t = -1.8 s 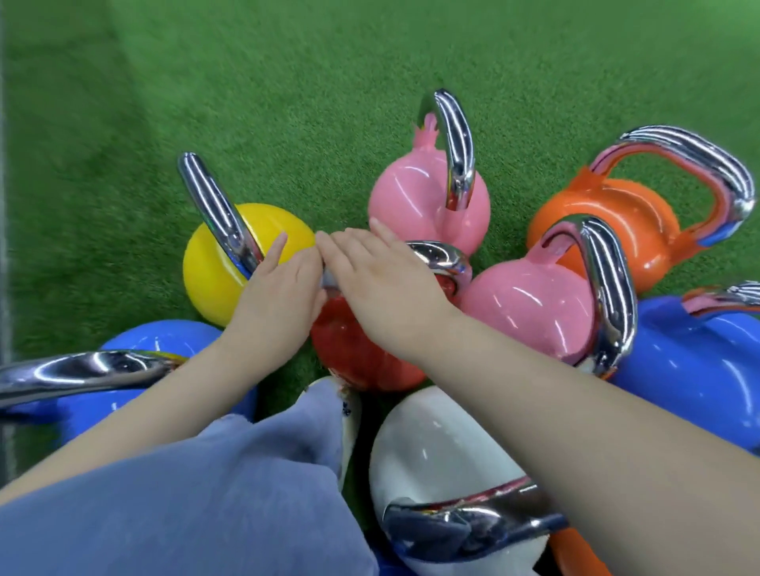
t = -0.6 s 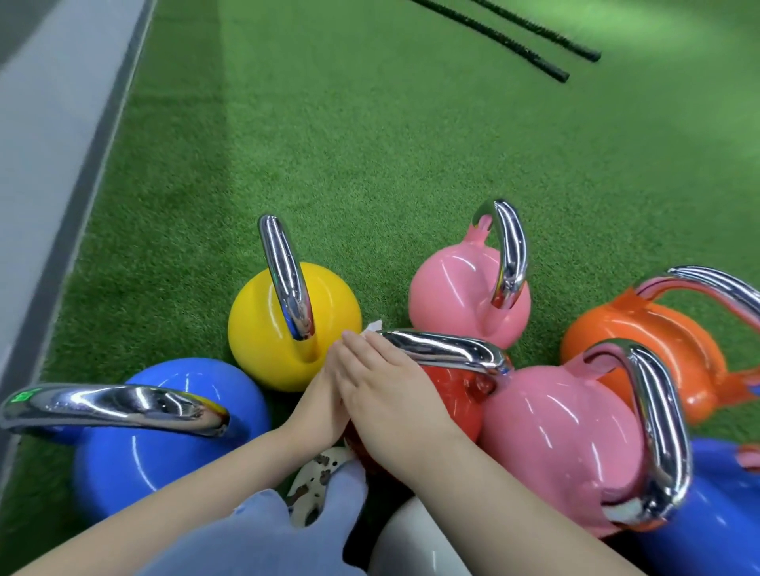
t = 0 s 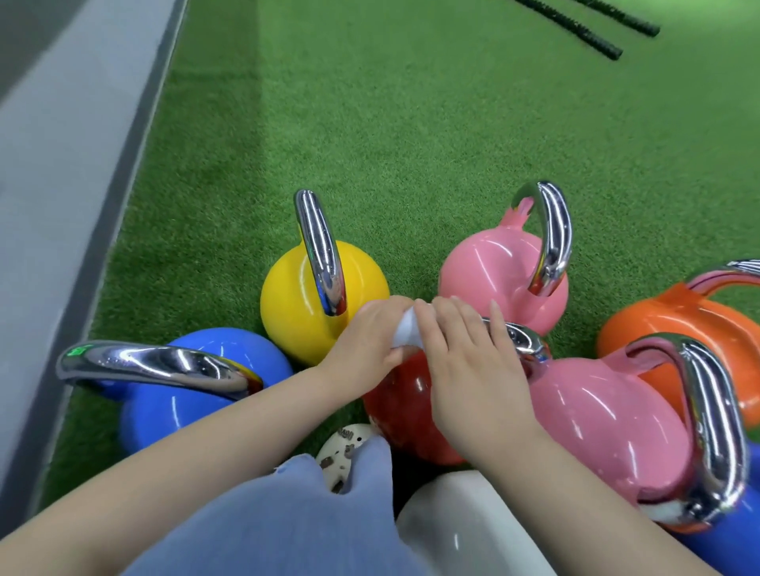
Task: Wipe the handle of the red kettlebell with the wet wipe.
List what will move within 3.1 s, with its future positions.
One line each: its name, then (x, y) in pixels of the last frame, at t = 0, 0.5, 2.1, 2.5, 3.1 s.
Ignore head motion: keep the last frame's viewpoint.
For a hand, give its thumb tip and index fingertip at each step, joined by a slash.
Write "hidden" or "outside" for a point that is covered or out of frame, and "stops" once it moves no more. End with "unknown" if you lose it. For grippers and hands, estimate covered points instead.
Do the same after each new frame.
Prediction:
white wet wipe: (407, 329) (396, 322) (389, 359) (384, 361) (419, 337)
left hand: (413, 340)/(416, 307) (414, 360)/(413, 324) (367, 349)/(383, 349) (365, 331)/(392, 352) (439, 266)/(447, 294)
right hand: (442, 358)/(432, 308) (386, 361)/(414, 333) (377, 354)/(366, 352) (390, 361)/(375, 339) (435, 384)/(408, 321)

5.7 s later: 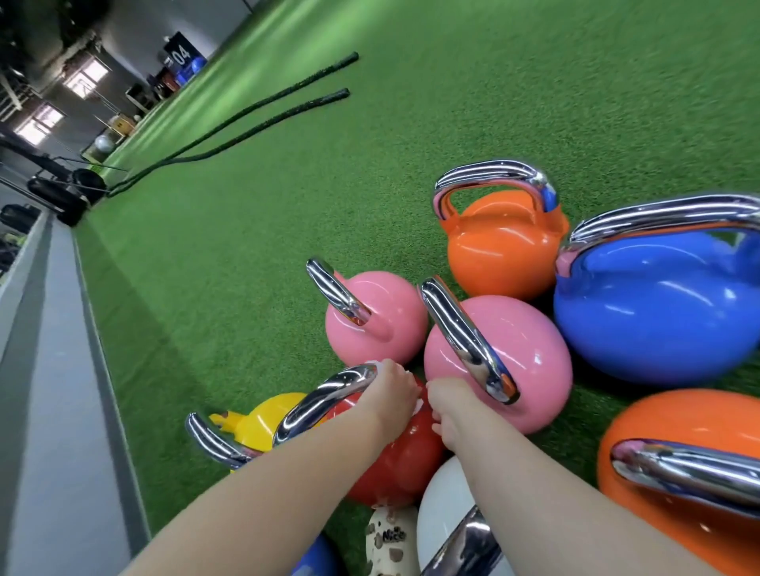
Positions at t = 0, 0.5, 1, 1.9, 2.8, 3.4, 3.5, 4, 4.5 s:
white wet wipe: (380, 367) (375, 380) (371, 393) (393, 362) (383, 396) (334, 386) (351, 371) (360, 379) (339, 375)
right hand: (428, 389)/(428, 389) (420, 385)/(422, 385) (406, 365)/(393, 360) (399, 370)/(397, 374) (377, 344)/(374, 377) (338, 345)/(343, 371) (348, 353)/(353, 372) (357, 364)/(361, 377) (343, 364)/(366, 370)

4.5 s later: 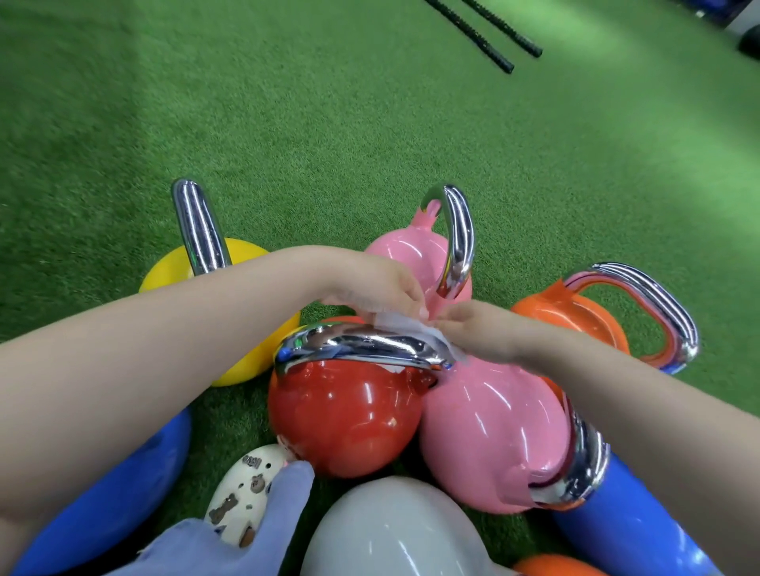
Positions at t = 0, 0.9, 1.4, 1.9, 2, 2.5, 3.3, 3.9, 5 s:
white wet wipe: (416, 333) (343, 353) (357, 350) (297, 348) (312, 345) (296, 355) (296, 361) (290, 389) (285, 338)
left hand: (428, 313)/(418, 331) (395, 282)/(387, 289) (377, 320)/(353, 344) (299, 334)/(316, 338) (307, 319)/(325, 312) (290, 348)/(299, 327) (320, 363)/(302, 347) (295, 379)/(304, 354) (299, 337)/(312, 307)
right hand: (424, 324)/(432, 350) (350, 342)/(347, 333) (354, 368)/(356, 340) (352, 337)/(343, 326) (351, 340)/(342, 327) (304, 446)/(305, 439) (323, 386)/(302, 367) (300, 377)/(275, 350) (302, 331)/(320, 300)

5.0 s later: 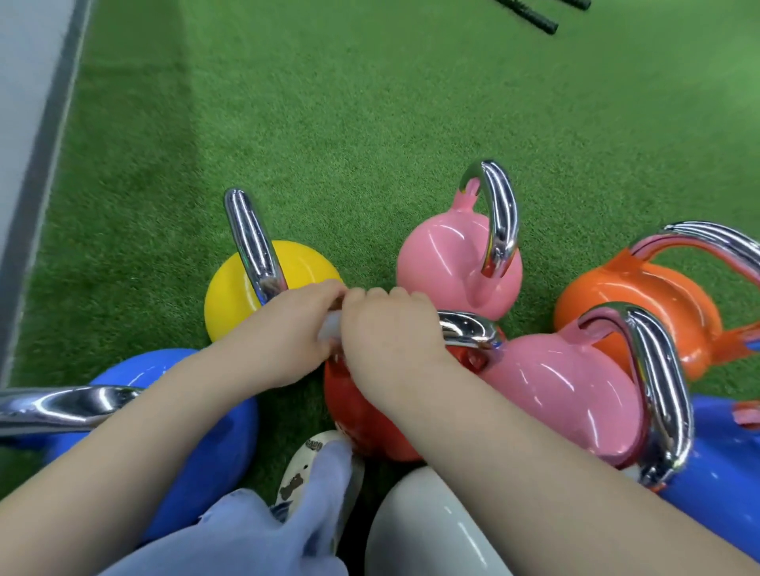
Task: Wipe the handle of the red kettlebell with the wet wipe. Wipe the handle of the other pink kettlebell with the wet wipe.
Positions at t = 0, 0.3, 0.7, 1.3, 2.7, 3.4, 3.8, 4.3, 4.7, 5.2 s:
white wet wipe: (331, 325) (374, 327) (483, 334) (490, 342) (513, 242) (493, 274) (489, 285) (499, 248) (497, 191) (491, 191)
left hand: (345, 323)/(355, 295) (351, 303)/(377, 267) (379, 299)/(407, 276) (406, 294)/(430, 270) (483, 245)/(483, 252) (469, 273)/(480, 269) (471, 272)/(476, 274) (494, 251)/(500, 243) (499, 182)/(490, 194) (438, 170)/(443, 153)
right hand: (346, 318)/(361, 287) (406, 374)/(409, 335) (456, 347)/(458, 337) (459, 356)/(461, 323) (517, 227)/(518, 241) (494, 282)/(491, 276) (476, 298)/(490, 284) (486, 260)/(490, 248) (492, 186)/(511, 188) (496, 207)/(501, 193)

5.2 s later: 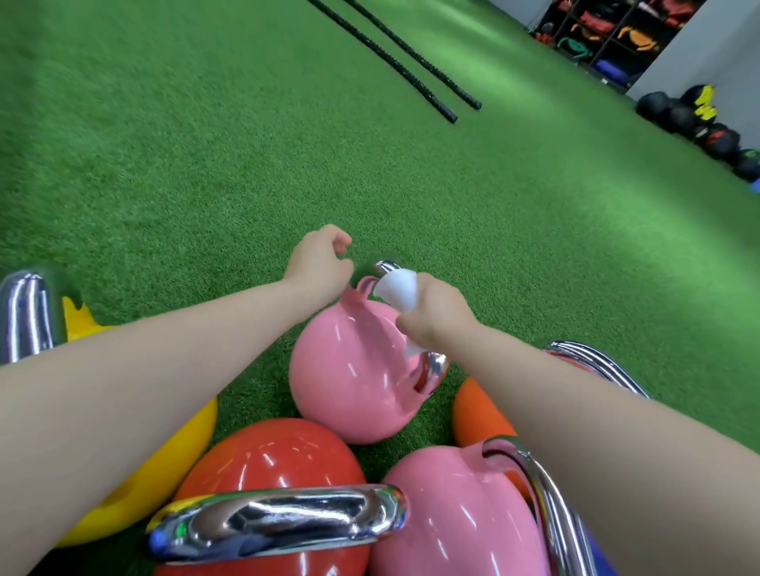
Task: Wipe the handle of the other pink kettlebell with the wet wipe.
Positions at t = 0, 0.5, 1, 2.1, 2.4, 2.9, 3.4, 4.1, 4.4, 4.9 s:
white wet wipe: (398, 291) (434, 318) (393, 346) (381, 359) (371, 372) (363, 384) (370, 370) (393, 359) (425, 307) (433, 311)
pink kettlebell with chrome handle: (363, 360) (388, 372) stops
left hand: (342, 261)/(349, 241) (337, 302)/(366, 291) (381, 310)/(402, 295) (382, 362)/(366, 368) (364, 386)/(361, 379) (348, 400)/(356, 371) (364, 395)/(370, 367) (400, 384)/(382, 335) (426, 314)/(399, 271) (424, 317)/(407, 324)
right hand: (402, 311)/(408, 293) (438, 317)/(433, 319) (419, 363)/(404, 315) (388, 384)/(379, 368) (364, 382)/(381, 359) (372, 396)/(381, 367) (368, 395)/(383, 362) (399, 379)/(392, 341) (439, 348)/(440, 311) (444, 346)/(448, 284)

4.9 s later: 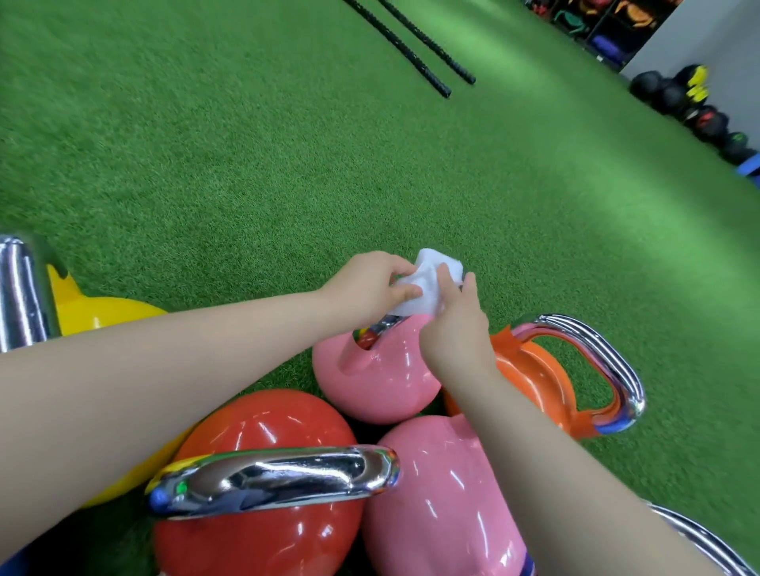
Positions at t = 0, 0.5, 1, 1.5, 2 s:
white wet wipe: (426, 283) (399, 308) (366, 353) (374, 332) (250, 265)
left hand: (417, 288)/(400, 295) (389, 313)/(397, 311) (331, 347)/(352, 351) (365, 349)/(363, 329) (245, 310)/(227, 263)
right hand: (436, 317)/(441, 257) (404, 343)/(405, 299) (407, 355)/(399, 340) (373, 384)/(367, 369) (210, 300)/(220, 313)

